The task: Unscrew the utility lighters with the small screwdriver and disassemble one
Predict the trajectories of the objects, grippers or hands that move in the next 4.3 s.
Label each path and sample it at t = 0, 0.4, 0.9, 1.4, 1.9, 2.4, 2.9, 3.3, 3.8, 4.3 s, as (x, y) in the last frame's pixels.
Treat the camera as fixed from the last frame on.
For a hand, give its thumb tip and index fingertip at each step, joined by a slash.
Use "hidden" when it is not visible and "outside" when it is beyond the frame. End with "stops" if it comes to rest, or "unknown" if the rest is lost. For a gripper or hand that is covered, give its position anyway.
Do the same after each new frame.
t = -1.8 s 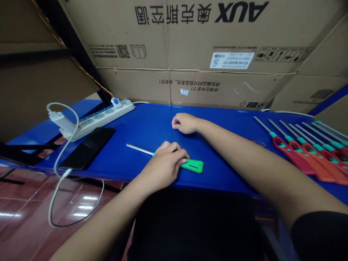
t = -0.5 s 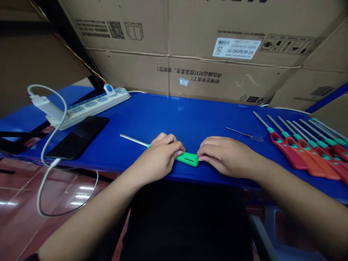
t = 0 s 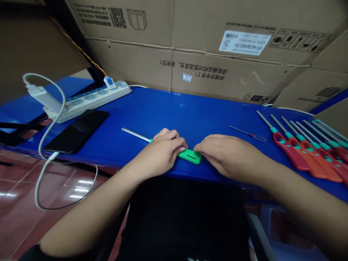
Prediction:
right hand: (204, 154)/(195, 155) (207, 153)/(202, 155) (205, 156)/(202, 159) (202, 156)/(198, 159) (204, 158)/(199, 159) (204, 156)/(201, 159) (207, 155)/(200, 158) (203, 158)/(201, 160) (201, 161)/(200, 158) (202, 154)/(198, 151)

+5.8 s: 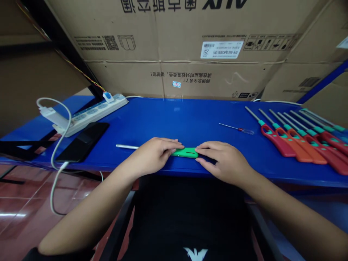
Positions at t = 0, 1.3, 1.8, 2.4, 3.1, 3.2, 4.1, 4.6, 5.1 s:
green utility lighter: (177, 152) (188, 155) (188, 156) (188, 156) (189, 156) (189, 156) (197, 142) stops
small screwdriver with clear and red handle: (240, 130) (240, 123) (216, 132) (208, 136) (203, 136) (208, 140) (207, 126) stops
left hand: (177, 151)/(187, 148) (204, 160)/(204, 143) (203, 162)/(204, 146) (204, 162)/(205, 146) unknown
right hand: (199, 159)/(194, 153) (252, 122)/(258, 119) (230, 119)/(223, 110) (218, 126)/(209, 121) (200, 130)/(200, 127) (197, 130)/(211, 131) (208, 125)/(205, 124) (209, 124)/(216, 120) (206, 123)/(217, 120)

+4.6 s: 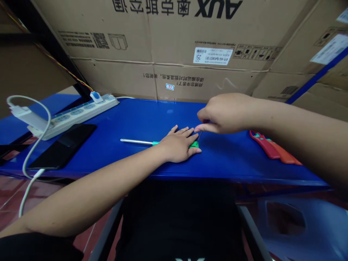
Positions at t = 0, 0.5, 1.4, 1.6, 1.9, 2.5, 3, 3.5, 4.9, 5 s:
green utility lighter: (189, 146) (189, 145) (189, 146) (189, 146) (189, 145) (189, 146) (174, 146) (174, 146) (183, 125) (186, 126)
small screwdriver with clear and red handle: (202, 131) (202, 131) (203, 126) (203, 130) (201, 127) (202, 128) (205, 126) (209, 130) hidden hidden
right hand: (201, 128)/(208, 123) (198, 126)/(209, 123) (203, 130)/(207, 122) (212, 129)/(200, 128) (202, 130)/(206, 125) (202, 131)/(204, 126) (203, 131)/(208, 127) (208, 129)/(210, 126) (187, 132)/(179, 125) (187, 132)/(179, 128)

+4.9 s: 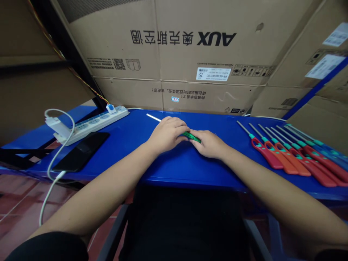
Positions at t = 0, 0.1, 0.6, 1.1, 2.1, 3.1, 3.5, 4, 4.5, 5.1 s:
green utility lighter: (188, 134) (190, 135) (189, 136) (188, 122) (198, 126) (206, 128) (189, 123) (188, 131) (189, 133) (194, 134)
left hand: (188, 137)/(189, 131) (190, 136)/(189, 132) (187, 135)/(188, 136) (192, 128)/(186, 139) (195, 131)/(190, 146) (198, 149)/(189, 158) (192, 134)/(185, 146) (193, 127)/(189, 140) (193, 125)/(184, 141) (197, 134)/(187, 148)
right hand: (191, 141)/(183, 134) (191, 141)/(183, 137) (191, 143)/(185, 141) (193, 137)/(188, 124) (191, 135)/(194, 145) (194, 144)/(197, 142) (186, 154)/(191, 123) (187, 153)/(189, 130) (180, 158)/(185, 131) (194, 136)/(194, 136)

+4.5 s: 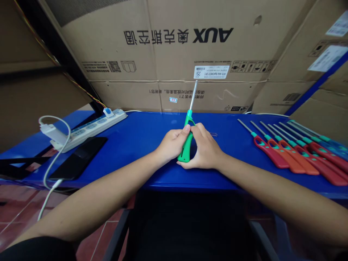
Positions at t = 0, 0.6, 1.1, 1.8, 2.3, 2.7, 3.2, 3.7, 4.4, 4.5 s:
green utility lighter: (188, 134) (193, 135) (199, 141) (199, 137) (202, 139) (191, 132) (193, 133) (198, 136) stops
left hand: (192, 126)/(184, 142) (196, 135)/(186, 150) (196, 143)/(194, 155) (197, 141)/(190, 153) (200, 139)/(199, 147) (190, 125)/(192, 137) (195, 131)/(196, 138) (201, 142)/(198, 143) (201, 146)/(195, 146) (201, 144)/(195, 147)
right hand: (180, 161)/(184, 133) (194, 137)/(194, 137) (196, 145)/(198, 146) (192, 141)/(198, 144) (194, 133)/(203, 142) (193, 132)/(197, 136) (194, 138)/(199, 139) (205, 116)/(210, 132) (201, 120)/(206, 135) (201, 121)/(206, 135)

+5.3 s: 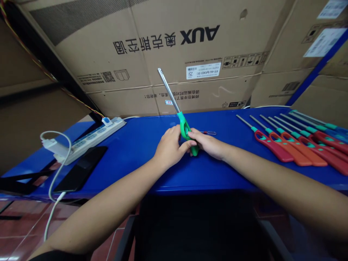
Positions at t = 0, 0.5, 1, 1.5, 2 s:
left hand: (195, 140)/(188, 136) (191, 135)/(190, 143) (189, 135)/(187, 147) (188, 135)/(187, 147) (176, 131)/(177, 140)
right hand: (186, 132)/(187, 139) (188, 136)/(196, 144) (189, 137)/(194, 138) (188, 137)/(193, 137) (190, 143)/(186, 129)

